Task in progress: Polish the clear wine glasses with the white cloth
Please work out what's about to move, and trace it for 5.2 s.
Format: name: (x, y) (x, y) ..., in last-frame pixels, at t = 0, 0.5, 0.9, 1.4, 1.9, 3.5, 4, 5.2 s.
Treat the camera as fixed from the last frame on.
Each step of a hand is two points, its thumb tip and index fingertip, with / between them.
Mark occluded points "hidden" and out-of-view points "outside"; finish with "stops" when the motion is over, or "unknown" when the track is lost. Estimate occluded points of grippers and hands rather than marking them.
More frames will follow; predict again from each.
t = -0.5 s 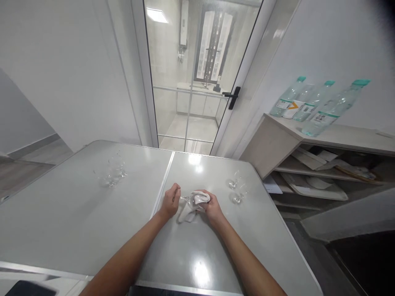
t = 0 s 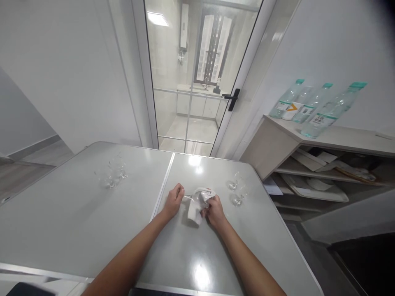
white cloth: (199, 206) (205, 190) (201, 192) (191, 208) (189, 207) (201, 198) (197, 218) (212, 211)
clear wine glass: (196, 197) (193, 186) (200, 192) (188, 196) (187, 198) (190, 200) (184, 193) (220, 181)
left hand: (184, 189)/(182, 195) (185, 188)/(181, 190) (197, 209)/(197, 207) (189, 197)/(189, 183) (188, 198)/(190, 185) (189, 214)/(190, 193) (184, 198)/(183, 179) (182, 186)/(182, 177)
right hand: (201, 199)/(201, 192) (205, 194)/(206, 184) (206, 192)/(203, 191) (194, 202)/(193, 199) (190, 204)/(189, 204) (200, 199)/(202, 198) (198, 215)/(188, 201) (216, 202)/(214, 193)

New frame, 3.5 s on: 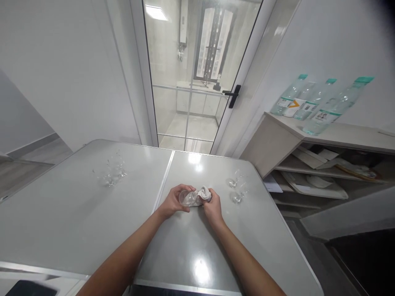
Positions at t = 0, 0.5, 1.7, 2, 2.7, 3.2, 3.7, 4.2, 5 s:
white cloth: (201, 196) (197, 216) (212, 209) (212, 208) (197, 198) (194, 205) (197, 199) (192, 196) (191, 197)
clear wine glass: (190, 198) (185, 191) (220, 179) stops
left hand: (189, 212)/(190, 191) (183, 196)/(183, 177) (182, 184)/(182, 175) (182, 184)/(182, 176) (193, 195)/(193, 195) (194, 202)/(195, 197) (192, 199)/(197, 185) (190, 197)/(190, 179) (191, 197)/(192, 181)
right hand: (200, 197)/(202, 196) (198, 213)/(188, 199) (216, 200)/(214, 191) (217, 200)/(215, 191) (203, 192)/(198, 190) (216, 183)/(208, 186) (197, 197)/(197, 190) (206, 188)/(201, 186) (200, 194)/(204, 180)

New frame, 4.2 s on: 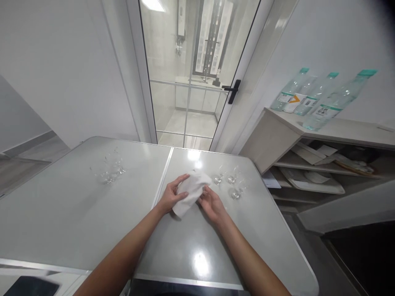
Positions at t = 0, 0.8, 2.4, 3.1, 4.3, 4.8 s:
clear wine glass: (102, 175) (102, 175) (174, 186) (192, 195) (190, 190) (188, 191)
left hand: (189, 194)/(189, 176) (190, 194)/(190, 178) (180, 188)/(179, 175) (192, 201)/(194, 188) (178, 181)/(175, 187) (177, 182)/(174, 188)
right hand: (204, 185)/(200, 183) (199, 191)/(203, 176) unknown

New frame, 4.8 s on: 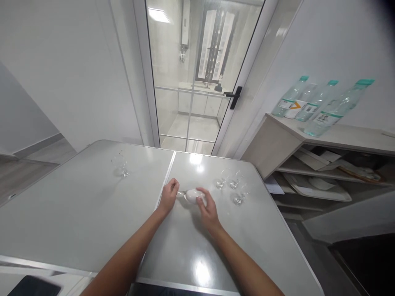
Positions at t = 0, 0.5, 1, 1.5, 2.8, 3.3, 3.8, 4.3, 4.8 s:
white cloth: (196, 196) (197, 196) (195, 196) (198, 195) (213, 182) (205, 195) (205, 200) (208, 199) (208, 197)
clear wine glass: (191, 195) (192, 195) (191, 195) (192, 194) (187, 176) (199, 191) (201, 201) (206, 201) (207, 199)
left hand: (180, 186)/(177, 191) (181, 188)/(179, 192) (181, 185)/(178, 191) (183, 186)/(179, 191) (182, 185)/(181, 191) (194, 198)/(188, 206) (193, 207)/(186, 212) (201, 207)/(192, 213) (203, 204)/(197, 214)
right hand: (199, 198)/(196, 190) (200, 196)/(199, 188) (195, 204)/(192, 193) (200, 197)/(200, 190) (215, 190)/(223, 178) (215, 193)/(210, 185) (210, 209)/(204, 190) (214, 201)/(208, 187) (205, 198)/(206, 186)

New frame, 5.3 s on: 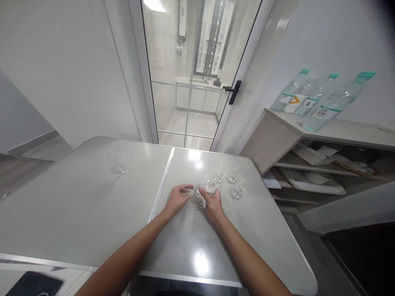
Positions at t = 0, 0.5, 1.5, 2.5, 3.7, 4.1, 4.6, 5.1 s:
white cloth: (206, 194) (194, 203) (208, 187) (202, 195) (189, 214) (208, 202) (203, 200) (191, 203)
clear wine glass: (205, 194) (191, 190) (187, 188) (192, 197) (193, 188) (222, 188) stops
left hand: (192, 194)/(194, 191) (189, 186)/(192, 179) (187, 193)/(185, 177) (194, 206)/(194, 186) (194, 196)/(186, 174) (183, 184)/(183, 176) (164, 174)/(163, 171) (132, 165)/(110, 159)
right hand: (198, 189)/(202, 188) (194, 196)/(190, 197) (207, 186)/(209, 179) (195, 194)/(196, 191) (196, 217)/(188, 202) (212, 205)/(214, 205) (208, 206)/(205, 201) (195, 203)/(189, 197)

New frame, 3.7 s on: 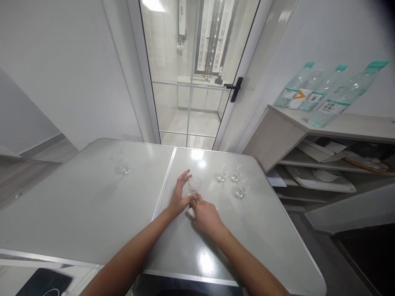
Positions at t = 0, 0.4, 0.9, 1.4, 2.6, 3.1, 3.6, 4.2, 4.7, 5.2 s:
white cloth: (192, 214) (210, 201) (206, 199) (194, 202) (202, 193) (208, 185) (195, 196) stops
clear wine glass: (194, 187) (224, 187) stops
clear wine glass: (123, 164) (123, 164) (123, 164) (123, 164) (186, 185) (184, 185) (190, 196) (192, 195) stops
left hand: (196, 195)/(188, 173) (185, 184)/(185, 176) (166, 173)/(165, 171) (134, 166)/(114, 160) (196, 193)/(190, 190) (187, 190)/(186, 179) (192, 203)/(193, 190) (189, 190)/(190, 186) (179, 178)/(178, 185) (181, 179)/(179, 187)
right hand: (199, 216)/(191, 202) (215, 204)/(217, 204) (211, 205)/(208, 200) (197, 203)/(191, 196) (210, 183)/(207, 182) (212, 185)/(213, 179) (202, 193)/(201, 178) (202, 190)/(203, 178) (196, 198)/(199, 182) (198, 198)/(198, 184)

